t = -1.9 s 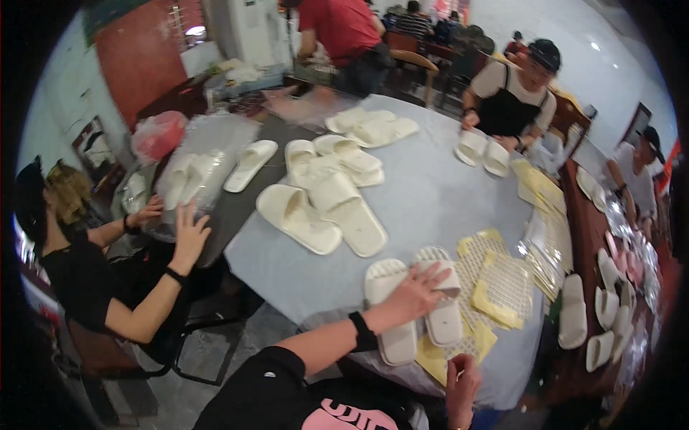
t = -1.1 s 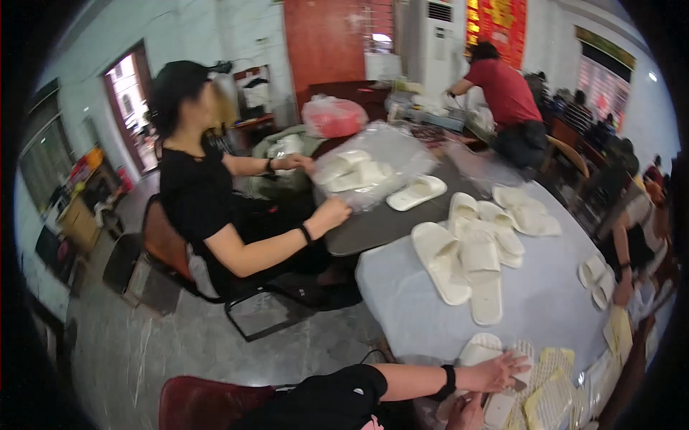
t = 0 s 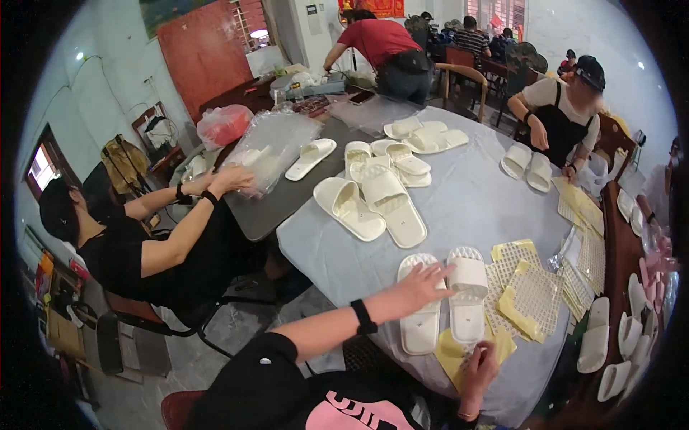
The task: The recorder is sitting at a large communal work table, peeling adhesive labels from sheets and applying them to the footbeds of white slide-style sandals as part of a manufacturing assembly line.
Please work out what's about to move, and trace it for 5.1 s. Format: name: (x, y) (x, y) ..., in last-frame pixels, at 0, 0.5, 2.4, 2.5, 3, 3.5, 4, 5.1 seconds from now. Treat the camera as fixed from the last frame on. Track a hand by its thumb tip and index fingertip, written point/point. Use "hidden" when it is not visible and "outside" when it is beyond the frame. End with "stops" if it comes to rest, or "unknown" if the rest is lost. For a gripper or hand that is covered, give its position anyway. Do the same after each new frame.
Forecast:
white slide sandal: (419, 304) (379, 294) (306, 210) stops
white slide sandal: (466, 293) (422, 269) (346, 167) stops
white slide sandal: hidden hidden hidden hidden hidden hidden (598, 322) (405, 351)
white slide sandal: (593, 335) (593, 335) (593, 335) (593, 335) (593, 335) (592, 329) (651, 265) (512, 327)
left hand: (430, 296)/(452, 289) (389, 260)/(400, 252) (420, 313)/(444, 263) (435, 327)/(461, 296) (435, 366)/(455, 349) (438, 368)/(454, 349) (443, 368)/(461, 346) (386, 322)/(408, 306)
right hand: (477, 350)/(480, 347) (477, 349)/(479, 348) (475, 350)/(477, 347) (475, 350)/(477, 347) (569, 363)/(571, 359) (593, 339)/(599, 328) (661, 271)/(653, 277) (501, 359)/(507, 335)

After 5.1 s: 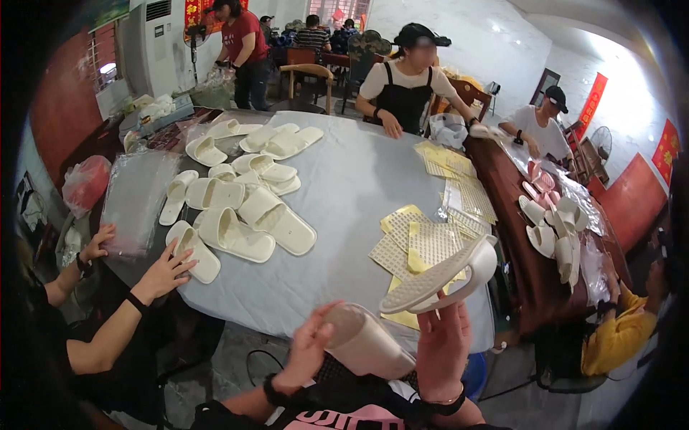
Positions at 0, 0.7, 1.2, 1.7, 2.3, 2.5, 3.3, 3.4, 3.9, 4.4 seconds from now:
white slide sandal: (366, 341) (330, 337) (322, 315) (324, 307) stops
white slide sandal: (441, 277) (346, 284) (351, 275) (356, 273) stops
left hand: (328, 326)/(338, 303) (302, 293)/(301, 279) (304, 263)/(309, 250) (333, 292)/(337, 272) (343, 291)/(344, 274) stops
right hand: (453, 303)/(444, 284) (403, 332)/(401, 326) (382, 335)/(375, 316) (380, 334)/(375, 317) (350, 343)/(346, 330) (347, 344)/(343, 330) (340, 343)/(339, 332) (338, 344)/(336, 332) (349, 344)/(342, 332) (344, 342)/(342, 332)

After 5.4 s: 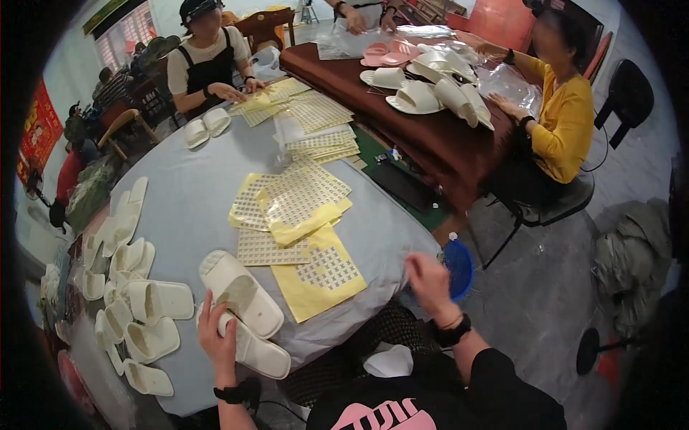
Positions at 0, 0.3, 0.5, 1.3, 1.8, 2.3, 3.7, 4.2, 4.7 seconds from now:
left hand: (234, 321)/(225, 307) (230, 323)/(224, 308) (234, 321)/(225, 308) (240, 321)/(228, 308) (239, 321)/(227, 308) (239, 322)/(226, 309) (245, 317)/(232, 307) stops
right hand: (407, 266)/(409, 261) (458, 239)/(460, 236) (452, 241)/(453, 238) (463, 233)/(466, 230) (454, 240)/(454, 235) (422, 228)/(424, 224) (319, 256)/(316, 249) (321, 255)/(320, 247) (290, 300)/(287, 294)

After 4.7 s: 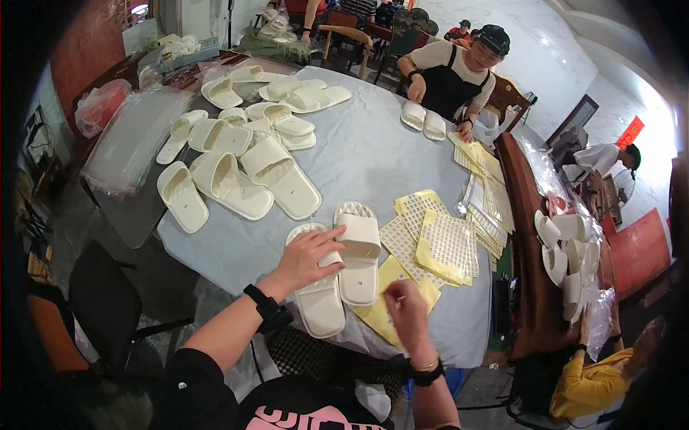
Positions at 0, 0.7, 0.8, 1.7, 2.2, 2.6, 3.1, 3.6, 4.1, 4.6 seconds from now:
white slide sandal: (317, 284) (317, 284) (317, 284) (323, 287) (283, 160) (303, 138) stops
white slide sandal: (357, 253) (357, 253) (357, 253) (352, 244) (321, 102) hidden hidden hidden hidden hidden
yellow label sheet: (392, 304) (392, 304) (392, 304) (392, 304) (392, 304) (392, 304) (392, 304) (392, 304) (434, 316) (459, 291)
left hand: (340, 267)/(338, 251) (346, 269)/(344, 250) (347, 269)/(345, 249) (327, 262)/(325, 248) (284, 142)/(283, 123) (328, 294)/(332, 265) (335, 294)/(340, 270) (333, 291)/(336, 270) (338, 309)/(347, 285) (401, 319)/(414, 294)
right hand: (383, 296)/(388, 291) (328, 300)/(332, 294) (330, 300)/(333, 290) (394, 311)/(396, 306) (395, 310)/(396, 306) (391, 309)/(392, 305) (397, 307)/(396, 304) (396, 306)/(397, 301) (501, 309)/(496, 293) (543, 298)/(549, 291)

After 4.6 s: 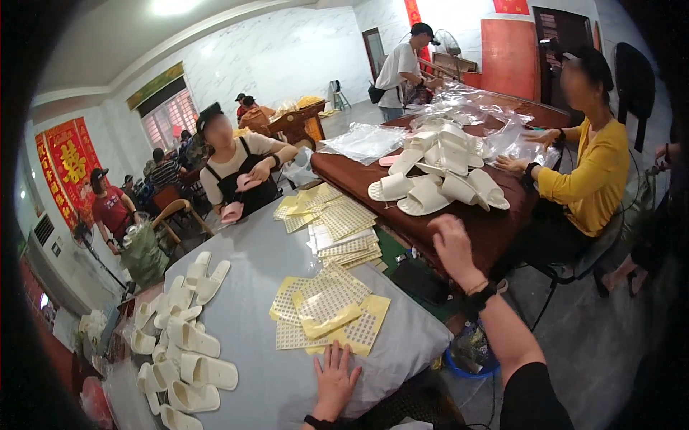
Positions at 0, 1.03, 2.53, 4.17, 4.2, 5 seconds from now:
white slide sandal: (488, 189) (476, 226) (305, 403) (292, 395) stops
white slide sandal: (463, 190) (459, 199) (299, 352) (317, 360) stops
left hand: (361, 371)/(349, 349) (361, 369)/(347, 349) (276, 422)/(275, 413) (284, 355)/(283, 340) stops
right hand: (438, 235)/(435, 225) (496, 198)/(487, 199) (350, 376)/(344, 367) (317, 393)/(313, 390) (315, 396)/(310, 393) (311, 405)/(307, 402)

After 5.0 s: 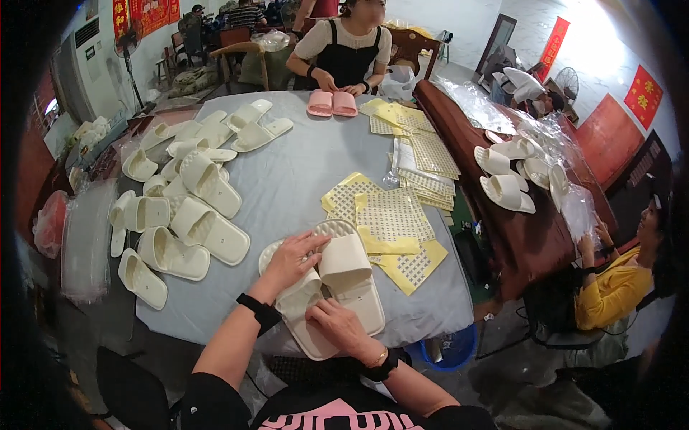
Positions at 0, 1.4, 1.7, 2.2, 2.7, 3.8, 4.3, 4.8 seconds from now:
right hand: (313, 321)/(312, 316) (490, 316)/(489, 318) (487, 312)/(488, 316) (493, 313)/(494, 315) (472, 290)/(472, 288) (394, 244)/(394, 239) stops

